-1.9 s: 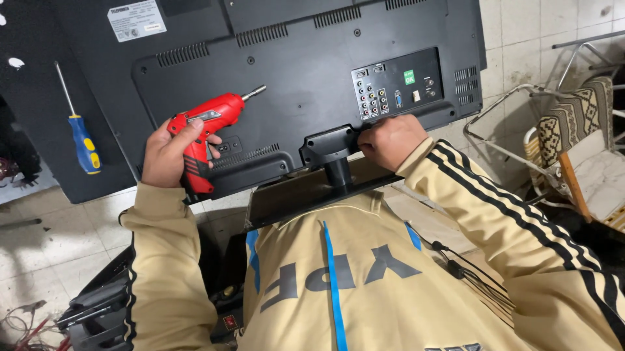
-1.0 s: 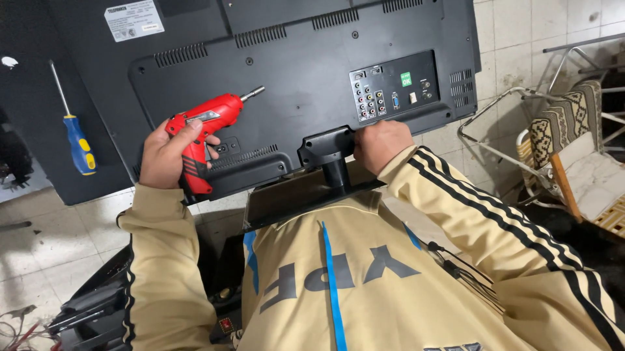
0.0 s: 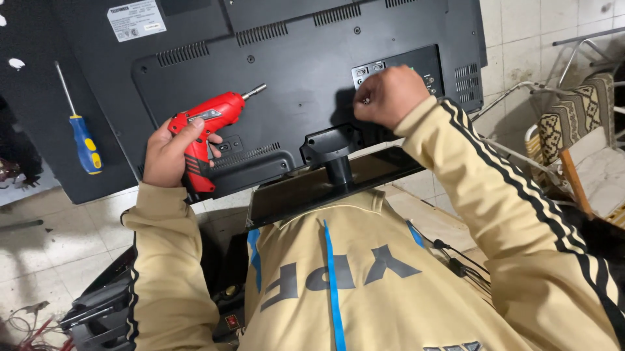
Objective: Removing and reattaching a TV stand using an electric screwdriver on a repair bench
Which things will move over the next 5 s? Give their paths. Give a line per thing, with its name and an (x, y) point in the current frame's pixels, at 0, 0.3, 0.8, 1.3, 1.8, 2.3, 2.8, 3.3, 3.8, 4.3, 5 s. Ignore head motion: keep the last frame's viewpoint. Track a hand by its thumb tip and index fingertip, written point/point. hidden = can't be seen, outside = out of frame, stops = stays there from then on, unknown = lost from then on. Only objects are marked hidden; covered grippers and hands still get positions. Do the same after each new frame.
blue and yellow manual screwdriver: (83, 138) (83, 138) (83, 138) (68, 142) (340, 179) (365, 160) (377, 156) (383, 154) (378, 154) hidden hidden
small metal screw: (366, 99) (332, 75) (328, 76) (413, 71) (454, 113) hidden hidden hidden hidden hidden hidden
left hand: (202, 120)/(203, 119) (201, 122)/(203, 120) (174, 117)/(155, 110) (89, 153)/(63, 160) (354, 186)/(347, 164) (377, 160)/(376, 147) (386, 175)/(381, 148) (398, 171)/(376, 164) (384, 175)/(395, 148) (395, 170)/(379, 164) (394, 167)/(377, 157)
right hand: (354, 107)/(358, 101) (344, 76)/(344, 81) (327, 76)/(330, 71) (411, 76)/(409, 69) (461, 118)/(460, 110) (464, 120)/(458, 114) (363, 166)/(366, 150) (367, 157)/(373, 147) (378, 159)/(367, 151) (381, 163)/(368, 153) (379, 159)/(364, 148)

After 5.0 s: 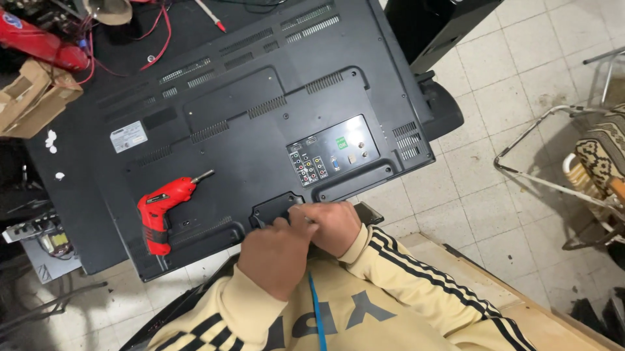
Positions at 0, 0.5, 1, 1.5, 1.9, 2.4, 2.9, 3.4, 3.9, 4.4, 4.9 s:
blue and yellow manual screwdriver: hidden (304, 219) (302, 218) (300, 216) (303, 216) (307, 217) (290, 219) (288, 217) (268, 214) (287, 198) (261, 213)
left hand: (311, 231)/(292, 222) (298, 237)/(306, 221) (308, 230)/(290, 204) (302, 236)/(303, 218) (298, 228)/(296, 211) (302, 228)/(292, 223) (283, 239)/(291, 218) (298, 235)/(291, 217) (278, 219)/(257, 216) (295, 202)/(275, 218) (289, 206)/(292, 219)
right hand: (310, 221)/(292, 213) (309, 221)/(300, 218) (306, 221)/(289, 210) (307, 223)/(292, 213) (309, 219)/(292, 210) (309, 221)/(296, 212) (301, 221)/(283, 210) (301, 223)/(294, 205) (341, 199)/(341, 182) (304, 207)/(299, 188) (296, 208)/(298, 200)

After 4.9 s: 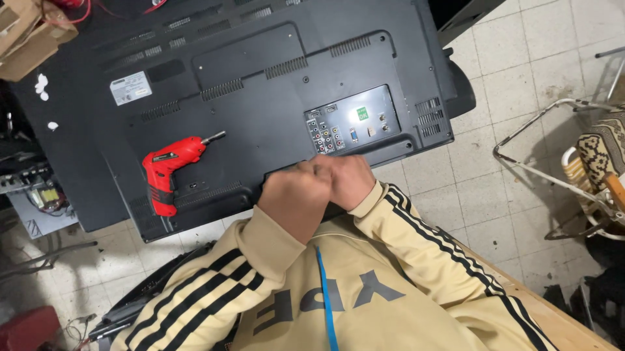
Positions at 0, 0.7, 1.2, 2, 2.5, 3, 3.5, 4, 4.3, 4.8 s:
red electric screwdriver: (170, 158) (170, 158) (170, 158) (170, 158) (170, 158) (170, 158) (170, 158) (182, 162) (138, 239) (324, 302)
blue and yellow manual screwdriver: (283, 182) (239, 205) (256, 188) (185, 229) (131, 306) (118, 240) (122, 198) (118, 217) hidden hidden
left hand: (310, 178)/(313, 191) (248, 204)/(234, 204) (267, 190)/(244, 200) (156, 228)/(157, 227) (137, 302)/(127, 301) (124, 230)/(121, 233) (131, 197)/(120, 193) (200, 172)/(167, 158) (157, 218)/(151, 236) (332, 295)/(320, 284)
right hand: (312, 180)/(314, 172) (355, 244)/(359, 231) outside (322, 228)/(336, 217) (332, 216)/(334, 206) (339, 253)/(340, 243) (339, 262)/(339, 253) (321, 278)/(327, 273) (348, 277)/(342, 270) (327, 246)/(324, 248)

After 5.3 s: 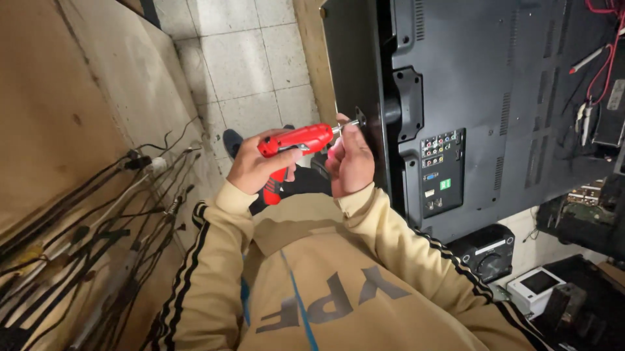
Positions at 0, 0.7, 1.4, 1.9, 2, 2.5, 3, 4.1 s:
red electric screwdriver: (293, 145) (245, 167) (234, 173) (233, 178) (231, 177) (231, 179) (238, 180) (288, 144)
left hand: (298, 155)/(297, 135) (249, 175)/(252, 152) (234, 180)/(240, 156) (234, 183)/(243, 159) (233, 186)/(241, 160) (229, 186)/(241, 162) (237, 188)/(247, 163) (300, 143)/(295, 140)
right hand: (350, 126)/(339, 116) (312, 159)/(310, 149) (304, 165)/(295, 158) (321, 158)/(308, 143) (320, 160)/(309, 145) (311, 164)/(300, 157) (320, 150)/(313, 143) (341, 133)/(350, 113)

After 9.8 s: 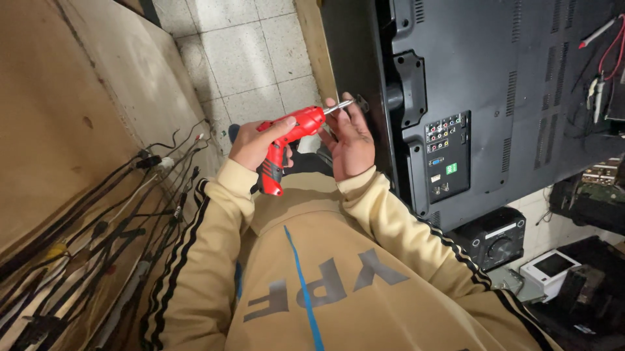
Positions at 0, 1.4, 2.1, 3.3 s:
red electric screwdriver: (290, 130) (291, 121) outside outside
left hand: (297, 122)/(290, 137) (297, 112)/(294, 122) outside outside
right hand: (342, 115)/(345, 96) (337, 115)/(346, 95) (372, 156)/(375, 150) (395, 168)/(414, 180)

